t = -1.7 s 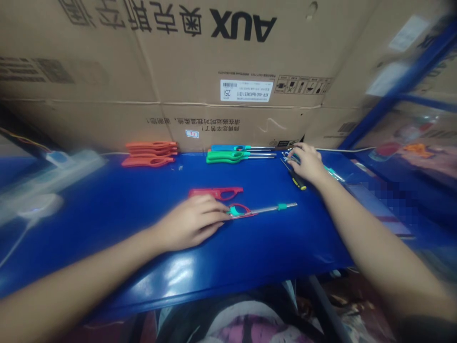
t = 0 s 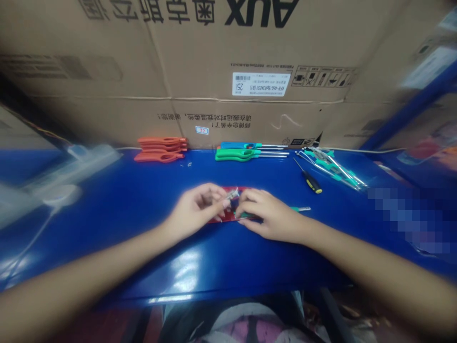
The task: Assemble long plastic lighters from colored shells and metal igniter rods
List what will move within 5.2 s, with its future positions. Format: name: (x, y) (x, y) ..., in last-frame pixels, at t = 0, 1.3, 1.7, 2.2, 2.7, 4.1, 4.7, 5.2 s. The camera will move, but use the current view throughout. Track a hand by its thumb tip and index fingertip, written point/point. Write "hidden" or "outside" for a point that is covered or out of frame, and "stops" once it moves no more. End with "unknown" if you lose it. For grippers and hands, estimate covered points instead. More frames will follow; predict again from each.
small silver igniter part: (233, 194) (233, 206) (234, 207) (234, 207) (234, 208) (234, 204) stops
left hand: (233, 204)/(227, 199) (229, 209)/(232, 207) (229, 211)/(231, 207) (230, 213)/(235, 209) (231, 214)/(235, 210) (233, 210)/(235, 207) stops
right hand: (242, 222)/(238, 221) (242, 208)/(244, 211) (243, 210)/(245, 213) (243, 209)/(244, 213) (243, 208)/(244, 213) (241, 201)/(243, 204) stops

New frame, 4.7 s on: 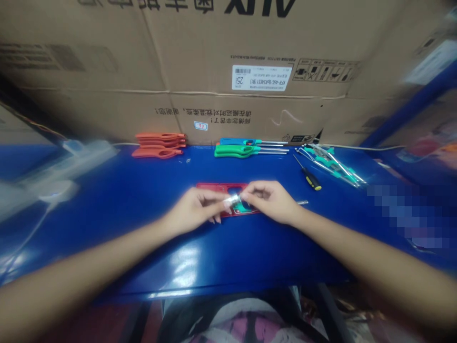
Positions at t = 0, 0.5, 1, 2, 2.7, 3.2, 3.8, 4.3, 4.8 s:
small silver igniter part: (233, 199) (233, 200) (234, 198) (228, 210) (228, 210) (229, 210) (230, 211) hidden hidden
left hand: (232, 206)/(235, 201) (231, 204)/(233, 202) (232, 202)/(233, 200) (219, 219)/(227, 213) (221, 217)/(228, 213) (221, 216)/(227, 216) (223, 217)/(229, 211) (229, 224)/(243, 215) (228, 222)/(245, 212)
right hand: (240, 197)/(243, 201) (241, 197)/(242, 200) (243, 197)/(243, 201) (252, 213)/(242, 206) (251, 211)/(249, 212) (253, 215)/(251, 216) (251, 211)/(249, 215) (251, 208)/(244, 211) (254, 207)/(249, 210)

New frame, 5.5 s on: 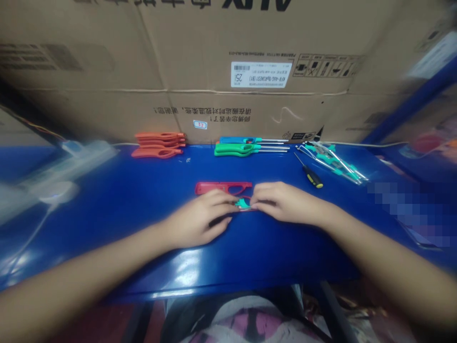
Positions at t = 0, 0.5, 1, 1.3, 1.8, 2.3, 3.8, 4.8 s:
red lighter shell half: (224, 187) (224, 187) (224, 187) (224, 187) (226, 188) (229, 185) (231, 207) (232, 204)
left hand: (229, 220)/(246, 211) (229, 221)/(245, 211) (228, 220)/(244, 212) (228, 220)/(245, 212) (210, 196)/(222, 190) (214, 193)/(218, 180) (221, 216)/(224, 206) (215, 214)/(225, 204)
right hand: (254, 207)/(252, 211) (251, 206)/(249, 210) (249, 208)/(250, 209) (251, 201)/(247, 202) (261, 189)/(247, 190) (254, 185)/(255, 187) (247, 214)/(239, 199) (251, 211)/(241, 200)

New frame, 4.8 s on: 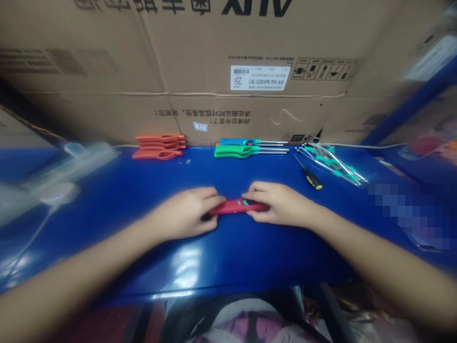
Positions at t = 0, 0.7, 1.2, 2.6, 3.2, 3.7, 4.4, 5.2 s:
red lighter body with metal rod: (236, 209) (235, 206) (235, 203) (237, 197) (235, 208) (235, 208) (235, 199) (237, 193)
red lighter shell half: (231, 206) (232, 203) (233, 200) (233, 194) (231, 207) (232, 206) (231, 197) (231, 192)
left hand: (215, 216)/(225, 206) (222, 211)/(228, 206) (222, 210)/(228, 202) (222, 209)/(226, 188) (226, 219)/(226, 208) (226, 217)/(224, 208) (222, 210)/(226, 196) (218, 201)/(224, 192)
right hand: (251, 213)/(241, 201) (252, 208)/(243, 206) (253, 205)/(247, 205) (256, 195)/(255, 194) (251, 209)/(240, 204) (250, 207)/(247, 205) (251, 201)/(257, 198) (262, 193)/(259, 178)

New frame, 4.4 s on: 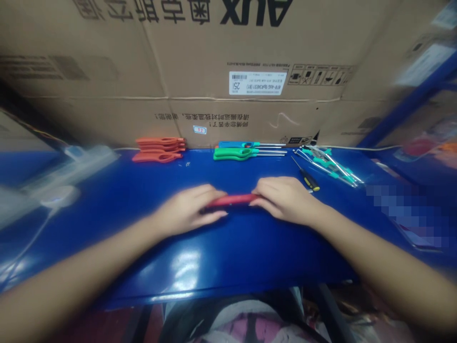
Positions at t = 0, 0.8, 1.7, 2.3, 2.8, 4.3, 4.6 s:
black and yellow screwdriver: (308, 179) (308, 179) (308, 179) (308, 179) (308, 179) (316, 166) (289, 165)
right hand: (250, 203)/(256, 199) (261, 194)/(258, 180) (254, 199)/(254, 196) (254, 199)/(254, 197) (262, 196)/(267, 196) (319, 175)/(321, 173) unknown

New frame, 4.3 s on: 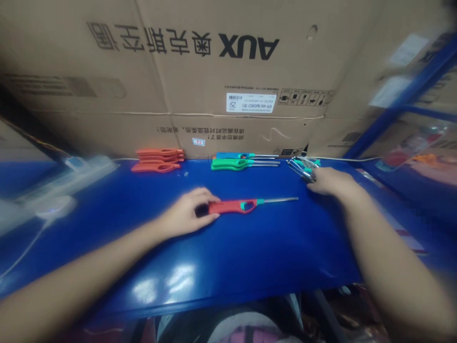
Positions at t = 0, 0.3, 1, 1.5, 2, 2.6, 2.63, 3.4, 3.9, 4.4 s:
red lighter body with metal rod: (237, 207) (238, 207) (229, 210) (241, 213) (257, 212) stops
red lighter shell half: (231, 206) (232, 206) (226, 208) (237, 212) (253, 211) stops
black and yellow screwdriver: (307, 175) (282, 174) (196, 171) (231, 163) (270, 166) (266, 182) (265, 182) (263, 184) (262, 185) (267, 193)
left hand: (217, 214)/(222, 203) (218, 215)/(225, 202) (216, 218)/(229, 202) (226, 227)/(234, 209) (244, 225)/(246, 209) (239, 215)/(239, 203) (239, 215)/(240, 203) (237, 212)/(236, 213) (239, 213)/(234, 215) (243, 223)/(236, 227)

